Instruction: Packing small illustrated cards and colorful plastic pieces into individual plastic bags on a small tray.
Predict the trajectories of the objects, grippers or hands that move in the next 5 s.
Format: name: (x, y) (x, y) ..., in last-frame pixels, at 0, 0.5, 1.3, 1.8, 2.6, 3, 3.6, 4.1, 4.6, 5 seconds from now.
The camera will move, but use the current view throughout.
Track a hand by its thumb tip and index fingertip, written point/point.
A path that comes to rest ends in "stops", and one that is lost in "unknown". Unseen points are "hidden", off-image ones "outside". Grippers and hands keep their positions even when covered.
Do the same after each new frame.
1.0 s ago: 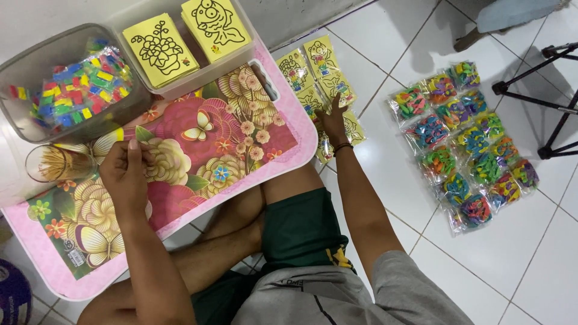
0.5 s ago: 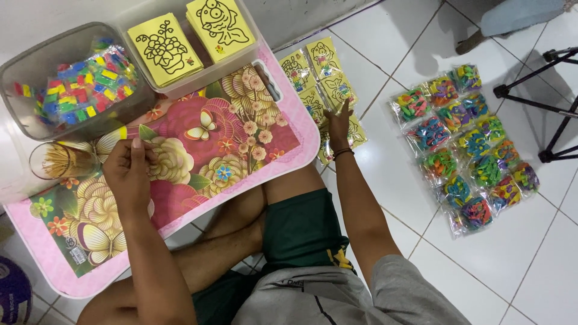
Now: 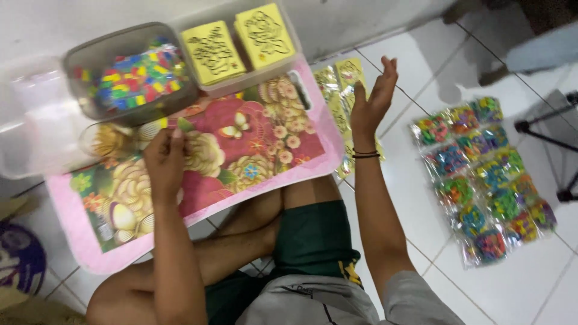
small clear plastic bag: (45, 110) (45, 110) (33, 103) outside (200, 151) (198, 153) (202, 152) (200, 151) (197, 137) (205, 140)
left hand: (177, 133)/(187, 139) (169, 133)/(174, 128) (193, 140)/(180, 119) (176, 136)/(180, 133) (178, 136)/(183, 136) (180, 137)/(188, 136) (194, 145)/(192, 145) (187, 143)/(197, 143) (192, 142)/(193, 149) (191, 140)/(196, 149)
right hand: (357, 88)/(382, 59) (132, 74)/(104, 54) (67, 140)/(64, 142) (28, 107)/(20, 105) (216, 110)/(216, 122) (212, 141)/(214, 143) (212, 131)/(214, 133) (210, 130)/(215, 128) (224, 100)/(222, 99) (261, 41)/(273, 32)

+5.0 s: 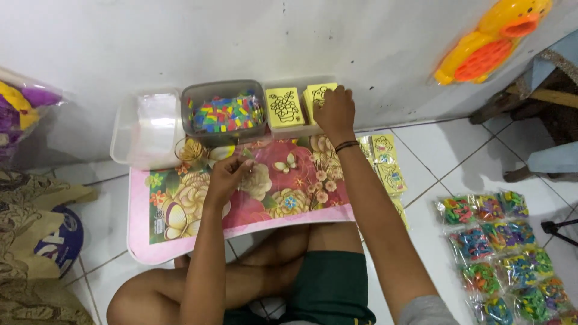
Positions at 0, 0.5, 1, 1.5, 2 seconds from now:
yellow fish illustration card with white back: (323, 100) (324, 102) (320, 99) (285, 126) (273, 130)
right hand: (317, 104)/(327, 99) (312, 110)/(313, 114) (315, 105)/(313, 106) (293, 133)/(314, 98) (288, 133)/(295, 117)

